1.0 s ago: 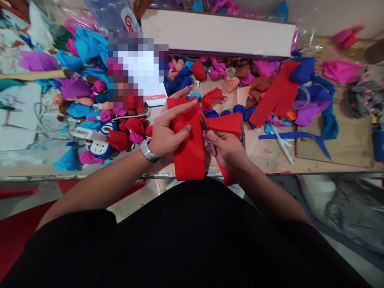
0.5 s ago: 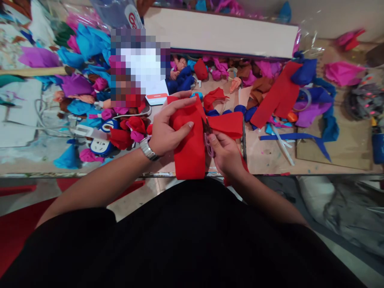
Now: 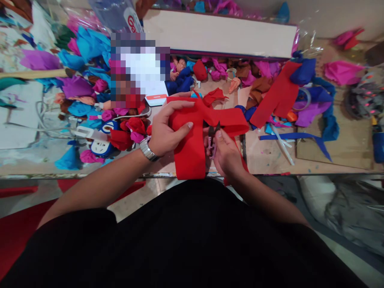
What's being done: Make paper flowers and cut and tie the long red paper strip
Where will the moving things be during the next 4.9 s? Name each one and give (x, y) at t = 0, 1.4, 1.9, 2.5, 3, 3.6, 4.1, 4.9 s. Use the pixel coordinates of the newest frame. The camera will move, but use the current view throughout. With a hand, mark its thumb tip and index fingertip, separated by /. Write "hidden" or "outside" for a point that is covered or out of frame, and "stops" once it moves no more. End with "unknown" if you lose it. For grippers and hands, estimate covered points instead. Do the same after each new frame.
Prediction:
pink thread snips: (212, 139) (208, 135) (208, 131) (207, 130) (208, 130) (207, 128) (206, 121) (206, 120)
left hand: (194, 126)/(195, 104) (196, 131)/(197, 102) (196, 130)/(197, 101) (195, 130)/(196, 100) (196, 129)/(196, 100) (195, 131)/(197, 101) (195, 129)/(195, 98) (194, 129)/(190, 90)
right hand: (213, 130)/(204, 132) (205, 135)/(203, 131) (205, 132)/(203, 131) (205, 133)/(202, 130) (206, 133)/(204, 130) (204, 127)/(202, 124) (206, 121)/(204, 121) (207, 120)/(205, 121)

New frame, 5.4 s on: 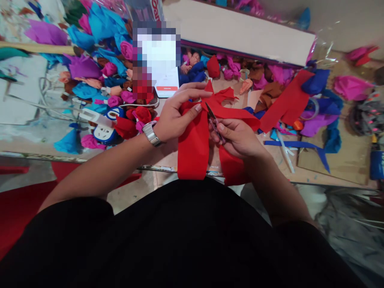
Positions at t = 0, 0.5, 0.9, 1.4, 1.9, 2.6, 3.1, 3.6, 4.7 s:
pink thread snips: (214, 122) (214, 122) (212, 124) (212, 125) (212, 124) (218, 135) (227, 62) outside (256, 107)
long narrow red paper strip: (243, 116) (244, 116) (244, 114) (245, 117) (245, 116) (242, 121) (232, 122) (218, 143) (196, 143)
wide red paper sheet: (194, 144) (195, 144) (195, 143) (195, 144) (195, 144) (200, 142) (218, 84) (237, 25) (233, 68)
left hand: (203, 113)/(208, 96) (204, 114)/(205, 108) (204, 114)/(205, 109) (204, 111)/(205, 108) (204, 111)/(204, 107) (197, 99)/(198, 104) (191, 91)/(192, 101) (162, 138)/(159, 142) (123, 143)/(111, 118)
right hand: (216, 125)/(211, 126) (217, 128)/(211, 127) (211, 133)/(211, 121) (211, 131)/(207, 122) (213, 127)/(211, 123) (200, 149)/(203, 141) unknown

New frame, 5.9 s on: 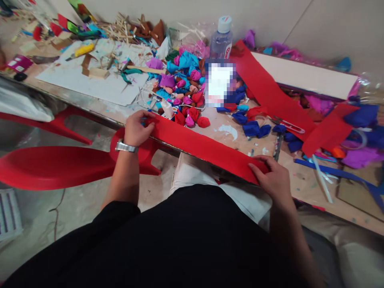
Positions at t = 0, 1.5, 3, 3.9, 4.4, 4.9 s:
long narrow red paper strip: (204, 148) (194, 144) (198, 144) stops
left hand: (154, 124)/(154, 118) (246, 174)/(248, 161) (245, 174)/(253, 165) (245, 173)/(249, 165) (244, 174)/(253, 162) (246, 177)/(255, 163)
right hand: (250, 164)/(253, 159) (249, 163)/(254, 159) (256, 162)/(251, 161) (253, 166)/(248, 162) (253, 166)/(248, 162) (266, 173)/(254, 161)

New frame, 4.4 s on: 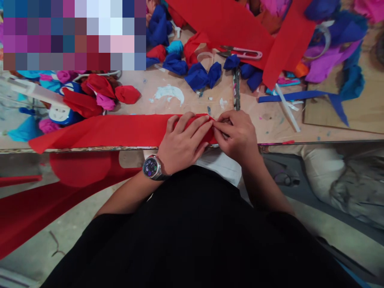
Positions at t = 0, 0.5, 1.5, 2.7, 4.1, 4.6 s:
long narrow red paper strip: (129, 131) (129, 131) (135, 131) (134, 131) (119, 128) (119, 130)
left hand: (207, 143)/(212, 123) (209, 145)/(215, 123) (214, 135)/(212, 116) (212, 114)/(216, 116) (215, 112)/(215, 113) (214, 117)/(218, 119)
right hand: (215, 128)/(208, 125) (231, 129)/(213, 122) (227, 131)/(214, 129) (222, 125)/(217, 121) (224, 121)/(220, 121) (222, 123)/(216, 122)

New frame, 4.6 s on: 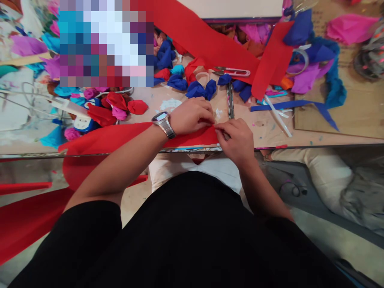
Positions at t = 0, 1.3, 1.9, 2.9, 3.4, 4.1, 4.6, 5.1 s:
long narrow red paper strip: (129, 136) (129, 134) (129, 134) (136, 135) (138, 136) (137, 135) (127, 133) (147, 133)
left hand: (211, 124)/(214, 126) (203, 120)/(210, 124) (207, 126)/(213, 127) (202, 140)/(210, 129) (206, 146)/(210, 127) (203, 145)/(209, 127) (206, 126)/(207, 125) (199, 107)/(198, 111)
right hand: (218, 130)/(213, 129) (218, 134)/(210, 130) (218, 133)/(211, 131) (222, 144)/(212, 136) (224, 147)/(213, 133) (218, 133)/(220, 135) (220, 134)/(222, 136) (209, 111)/(207, 103)

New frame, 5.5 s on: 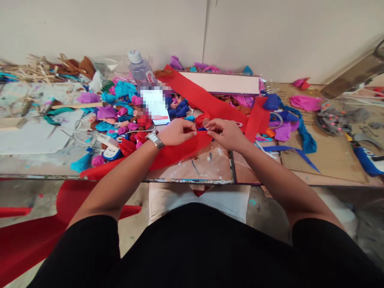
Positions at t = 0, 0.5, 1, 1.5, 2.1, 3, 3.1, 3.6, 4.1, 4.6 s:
long narrow red paper strip: (161, 158) (164, 159) (164, 160) (165, 161) (167, 163) stops
left hand: (197, 133)/(195, 135) (201, 134)/(198, 138) (200, 135)/(199, 138) (201, 135)/(201, 137) (204, 134)/(203, 135) (205, 135)/(203, 136) (204, 135)/(203, 137) (204, 135)/(203, 136) (204, 138)/(203, 137) (202, 141)/(201, 137)
right hand: (207, 133)/(205, 129) (204, 139)/(200, 133) (204, 137)/(201, 135) (206, 137)/(202, 135) (207, 135)/(205, 134) (208, 135)/(206, 135) (208, 135)/(207, 135) (208, 137)/(205, 136) (208, 138)/(207, 138) (210, 135)/(210, 137)

